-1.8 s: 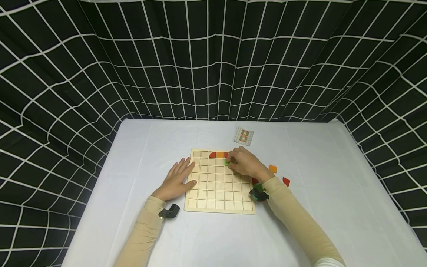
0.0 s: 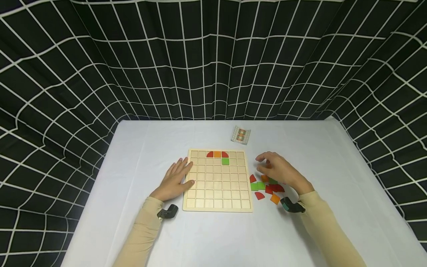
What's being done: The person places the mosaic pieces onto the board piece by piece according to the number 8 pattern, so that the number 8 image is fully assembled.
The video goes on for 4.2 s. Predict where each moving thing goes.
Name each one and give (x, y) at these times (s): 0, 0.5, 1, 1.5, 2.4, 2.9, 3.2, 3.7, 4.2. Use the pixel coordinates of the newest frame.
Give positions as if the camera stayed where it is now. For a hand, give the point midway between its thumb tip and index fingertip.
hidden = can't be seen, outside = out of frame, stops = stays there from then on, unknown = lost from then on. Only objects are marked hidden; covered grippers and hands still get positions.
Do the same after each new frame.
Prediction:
green square tile: (261, 186) (261, 186) (261, 184) (261, 181) (243, 159) (227, 151) (220, 149) (212, 154) (210, 159)
right hand: (260, 166) (262, 181) (263, 186) (264, 183) (246, 161) (229, 153) (222, 151) (214, 156) (211, 160)

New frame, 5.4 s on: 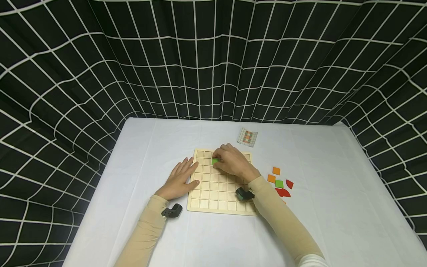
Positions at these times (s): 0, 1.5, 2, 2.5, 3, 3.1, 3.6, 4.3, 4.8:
red quarter-circle tile: (290, 184) (290, 184) (290, 184) (290, 184) (290, 184) (290, 184) (289, 182) (291, 175) (275, 159)
right hand: (217, 162) (265, 156) (274, 162) (279, 167) (288, 171) (289, 172) (290, 182) (293, 173) (280, 158)

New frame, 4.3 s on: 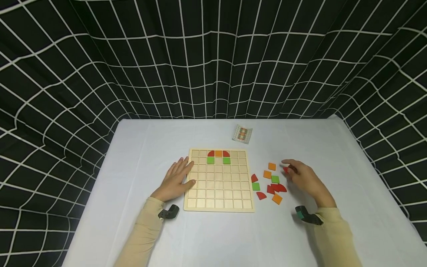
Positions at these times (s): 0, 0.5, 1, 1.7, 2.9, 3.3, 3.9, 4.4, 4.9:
red quarter-circle tile: (286, 170) (270, 155) (251, 147) (235, 149) (226, 168) stops
right hand: (288, 168) (275, 154) (256, 146) (241, 148) (232, 166) (232, 167) (230, 167) (230, 164) (245, 158)

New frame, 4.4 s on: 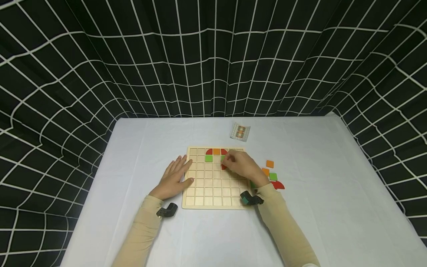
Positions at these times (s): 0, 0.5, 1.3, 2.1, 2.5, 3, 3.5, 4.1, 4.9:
red quarter-circle tile: (252, 176) (252, 176) (252, 176) (251, 163) (253, 159) (251, 152) (249, 148) (246, 147) (235, 151)
right hand: (228, 162) (242, 156) (253, 166) (256, 164) (256, 160) (251, 153) (248, 151) (247, 148) (238, 151)

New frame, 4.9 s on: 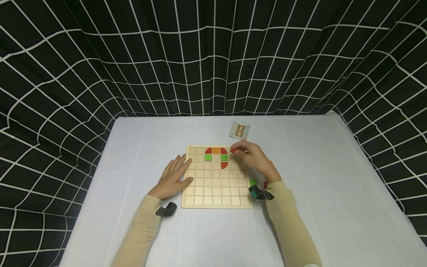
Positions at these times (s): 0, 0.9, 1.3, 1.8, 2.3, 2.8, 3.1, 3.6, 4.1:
red quarter-circle tile: (234, 150) (220, 158) (215, 160) (210, 163) stops
right hand: (237, 150) (224, 157) (217, 160) (213, 160) (209, 162) (207, 165) (208, 165) (210, 162) (214, 157)

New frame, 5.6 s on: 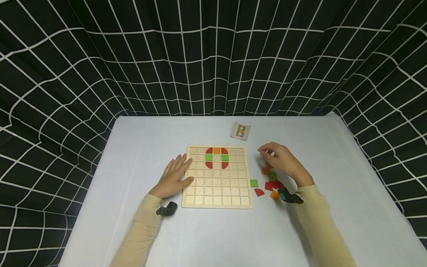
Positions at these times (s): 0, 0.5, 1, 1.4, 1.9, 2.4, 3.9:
orange square tile: (269, 166) (269, 166) (269, 165) (264, 161) (249, 148) (229, 146) (217, 166)
right hand: (264, 153) (275, 162) (273, 166) (270, 161) (255, 148) (236, 146) (221, 163)

